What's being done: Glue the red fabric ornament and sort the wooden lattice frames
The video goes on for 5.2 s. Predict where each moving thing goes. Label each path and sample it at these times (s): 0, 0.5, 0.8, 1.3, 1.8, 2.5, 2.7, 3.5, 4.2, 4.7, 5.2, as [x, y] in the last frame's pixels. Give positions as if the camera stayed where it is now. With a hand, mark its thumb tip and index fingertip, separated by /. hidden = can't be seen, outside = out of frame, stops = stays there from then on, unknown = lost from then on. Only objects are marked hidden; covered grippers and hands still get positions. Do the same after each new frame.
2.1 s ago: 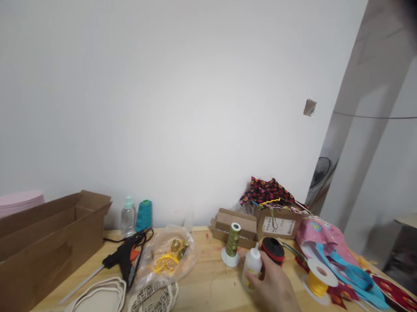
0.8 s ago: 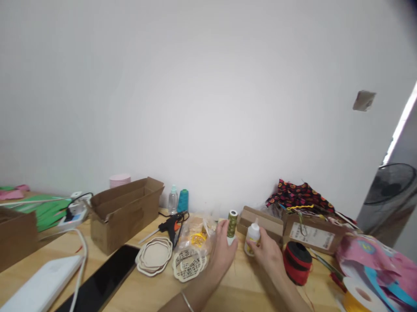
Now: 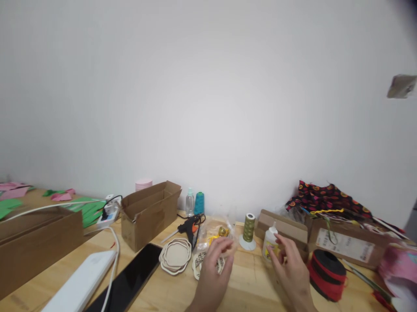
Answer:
stack of wooden lattice frames: [201, 265] [201, 265] [201, 265] [201, 265] [201, 265] [201, 265] [201, 265] [201, 265] [201, 265] [213, 264] [212, 263]
left hand: [228, 255]/[231, 244] [207, 253]/[207, 258] [210, 253]/[212, 255] [217, 231]/[213, 233] [223, 242]/[224, 240] [202, 254]/[199, 260] [187, 247]/[180, 238] [184, 257]/[177, 237] [199, 261]/[195, 249] [214, 271]/[217, 261] [207, 276]/[220, 256]
right hand: [271, 247]/[274, 236] [259, 256]/[262, 268] [258, 257]/[261, 270] [260, 254]/[263, 268] [260, 255]/[264, 270] stops

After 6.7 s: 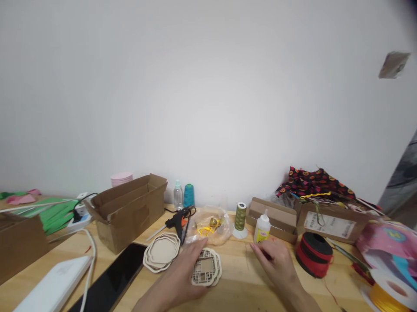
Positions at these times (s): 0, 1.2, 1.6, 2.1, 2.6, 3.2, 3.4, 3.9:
stack of wooden lattice frames: [205, 268] [217, 276] [216, 276] [208, 266] stops
single wooden lattice frame: hidden [238, 248] [234, 253] [209, 263] stops
stack of wooden outline frames and plates: [162, 251] [162, 251] [162, 251] [169, 250] [165, 250] [155, 238] [156, 237] [151, 232]
solid wooden backing plate: hidden hidden hidden hidden hidden [159, 257] [160, 256] [164, 248]
left hand: [200, 288]/[205, 241] [213, 295]/[216, 238] [213, 301]/[215, 240] [184, 263]/[187, 235] [164, 264]/[169, 224] [162, 233]/[157, 216] [163, 233]/[157, 214] [158, 228]/[150, 212]
right hand: [254, 245]/[257, 257] [245, 241]/[242, 243] [243, 245]/[240, 246] [229, 265]/[227, 248] [236, 257]/[233, 248] [152, 276]/[167, 237] [156, 278]/[166, 237] [156, 279]/[168, 235]

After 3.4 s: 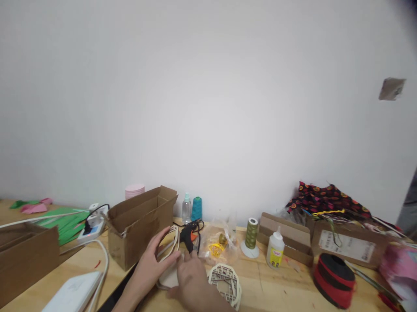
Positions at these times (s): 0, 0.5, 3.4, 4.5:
stack of wooden outline frames and plates: [169, 252] [165, 246] [179, 269] [179, 269]
solid wooden backing plate: [171, 274] [177, 265] [258, 283] [265, 279]
right hand: [167, 299]/[177, 253] [171, 299]/[182, 250] [273, 283]/[267, 274] [282, 272]/[275, 264]

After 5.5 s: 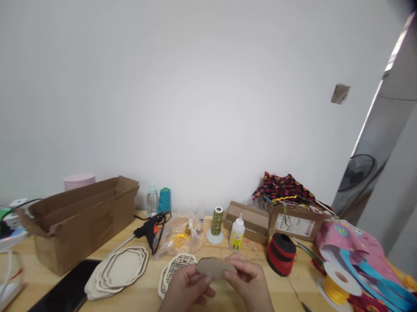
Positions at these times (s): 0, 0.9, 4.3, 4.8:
solid wooden backing plate: [216, 269] [221, 268] [234, 265] [219, 265]
left hand: [214, 276]/[214, 273] [221, 292]/[225, 290] unknown
right hand: [225, 273]/[224, 269] [231, 255]/[225, 246] [247, 258]/[242, 263] [235, 271]/[232, 268]

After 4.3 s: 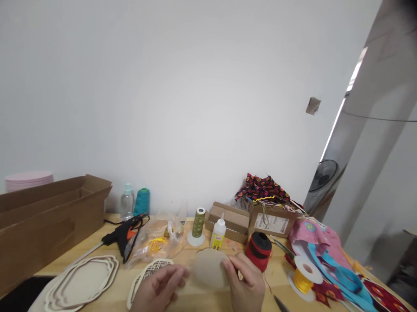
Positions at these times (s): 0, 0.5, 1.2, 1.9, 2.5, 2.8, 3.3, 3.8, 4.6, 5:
solid wooden backing plate: [212, 269] [197, 270] [194, 275] [196, 274] [194, 276] [194, 274] stops
right hand: [226, 260]/[221, 266] [212, 275]/[210, 272] [213, 283]/[208, 276] [218, 272]/[214, 262] [211, 273]/[207, 267] [208, 271]/[204, 260] [208, 267]/[204, 256] [202, 272]/[203, 253] [203, 271]/[204, 253] [205, 267]/[205, 252]

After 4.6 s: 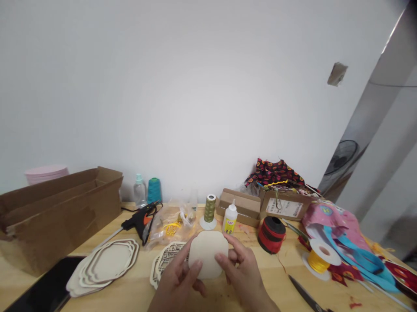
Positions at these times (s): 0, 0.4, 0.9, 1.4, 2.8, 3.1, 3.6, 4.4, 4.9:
solid wooden backing plate: [208, 254] [209, 254] [216, 245] [215, 249] [208, 253] stops
left hand: [202, 258]/[195, 237] [193, 249]/[196, 238] [185, 242]/[185, 243] [208, 272]/[188, 227] [205, 274]/[182, 226] [206, 276]/[183, 227] [204, 276]/[184, 229] [203, 275]/[185, 229] [208, 273]/[191, 231]
right hand: [217, 253]/[217, 237] [219, 250]/[217, 236] [226, 242]/[223, 230] [223, 244]/[218, 232] [218, 288]/[218, 226] [218, 289]/[218, 227] [218, 290]/[218, 226] [219, 289]/[217, 226] [216, 288]/[214, 232]

